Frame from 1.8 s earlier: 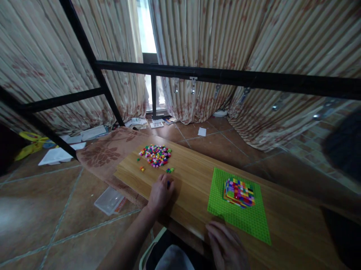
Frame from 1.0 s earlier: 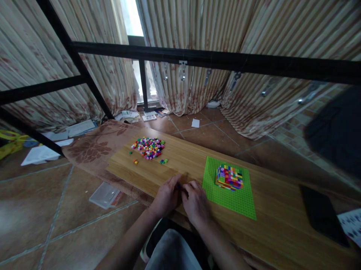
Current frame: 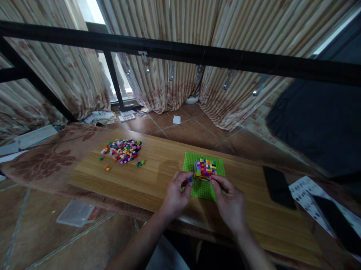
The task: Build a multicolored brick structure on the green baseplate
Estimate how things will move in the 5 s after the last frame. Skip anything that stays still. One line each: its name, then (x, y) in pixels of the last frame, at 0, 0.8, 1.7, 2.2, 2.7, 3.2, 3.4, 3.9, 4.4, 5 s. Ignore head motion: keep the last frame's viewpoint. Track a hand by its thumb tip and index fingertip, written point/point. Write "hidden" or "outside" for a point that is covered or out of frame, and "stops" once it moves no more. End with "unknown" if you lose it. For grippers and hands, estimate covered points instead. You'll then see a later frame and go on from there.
small pink-red brick: (209, 178) (203, 176) (199, 170) (201, 170) hidden hidden hidden hidden hidden hidden
small blue brick: (191, 181) hidden hidden hidden hidden hidden (199, 197) (203, 188) (205, 183) (202, 173)
left hand: (192, 183)/(195, 176) (203, 180)/(204, 185) (197, 179)/(200, 172) (199, 183)/(203, 172) (195, 184)/(195, 178) (201, 196)/(202, 195) (202, 195)/(201, 191) (205, 189)/(202, 187) (206, 183)/(205, 183) (199, 182)/(200, 173)
right hand: (213, 181)/(210, 177) (208, 183)/(203, 177) (204, 173)/(200, 170) (204, 176)/(203, 170) (206, 181)/(203, 171) (199, 204)/(195, 203) (203, 198)/(199, 197) (205, 194)/(203, 187) (207, 188)/(205, 181) (207, 176)/(202, 172)

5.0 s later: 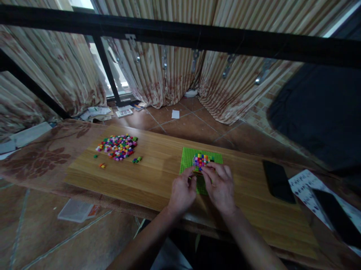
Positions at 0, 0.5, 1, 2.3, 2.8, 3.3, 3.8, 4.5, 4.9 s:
small yellow-orange brick: (103, 166) (103, 166) (103, 166) (103, 166) hidden hidden hidden (146, 182) (175, 203)
small purple brick: hidden hidden hidden hidden hidden hidden (131, 158) (172, 167) (193, 187)
left hand: (196, 178)/(198, 169) (198, 182)/(201, 169) (198, 182)/(202, 169) (106, 173)/(99, 167) (114, 172)/(109, 154) (113, 175)/(110, 156) (112, 171)/(108, 157) (142, 182)/(142, 174) (182, 186)/(185, 193)
right hand: (205, 172)/(200, 168) (206, 174)/(202, 168) (205, 176)/(202, 170) (134, 155)/(132, 153) (139, 156)/(136, 157) (138, 157)/(134, 156) (134, 159)/(132, 161) (172, 168)/(171, 165) (196, 187)/(188, 185)

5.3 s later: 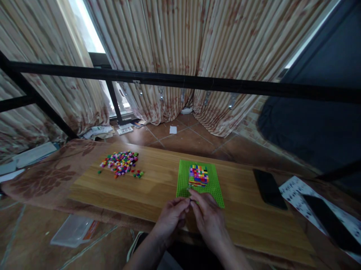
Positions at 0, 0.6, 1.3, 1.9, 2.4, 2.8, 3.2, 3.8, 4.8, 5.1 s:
small yellow-orange brick: hidden hidden hidden hidden hidden (178, 198) (180, 197) (187, 188) hidden hidden
small purple brick: (190, 200) (191, 172) (192, 173) (192, 174) (191, 175) (191, 175) (191, 175) (191, 175) hidden hidden
left hand: (190, 198)/(187, 207) (185, 176)/(189, 173) (192, 180)/(195, 172) (192, 181)/(196, 171) (189, 178)/(190, 174) (178, 184)/(186, 188) (180, 188)/(186, 191) (188, 187)/(190, 193) (190, 183)/(194, 172) (189, 185)/(193, 172)
right hand: (193, 203)/(188, 193) (194, 172)/(191, 172) (198, 177)/(194, 171) (196, 177)/(192, 170) (196, 177)/(192, 172) (182, 200)/(177, 198) (184, 198)/(179, 197) (189, 192)/(187, 187) (194, 174)/(192, 173) (193, 175)/(191, 175)

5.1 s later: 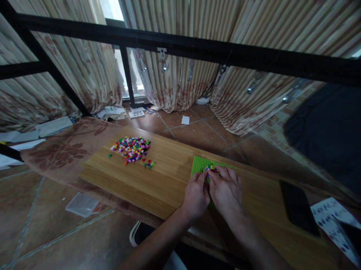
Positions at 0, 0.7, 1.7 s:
small red brick: (149, 160) hidden (188, 198)
left hand: (206, 186)/(212, 172) (150, 169)/(151, 162) (187, 201)/(185, 199)
right hand: (212, 175)/(209, 174) (208, 189)/(204, 182) (198, 205)/(192, 195)

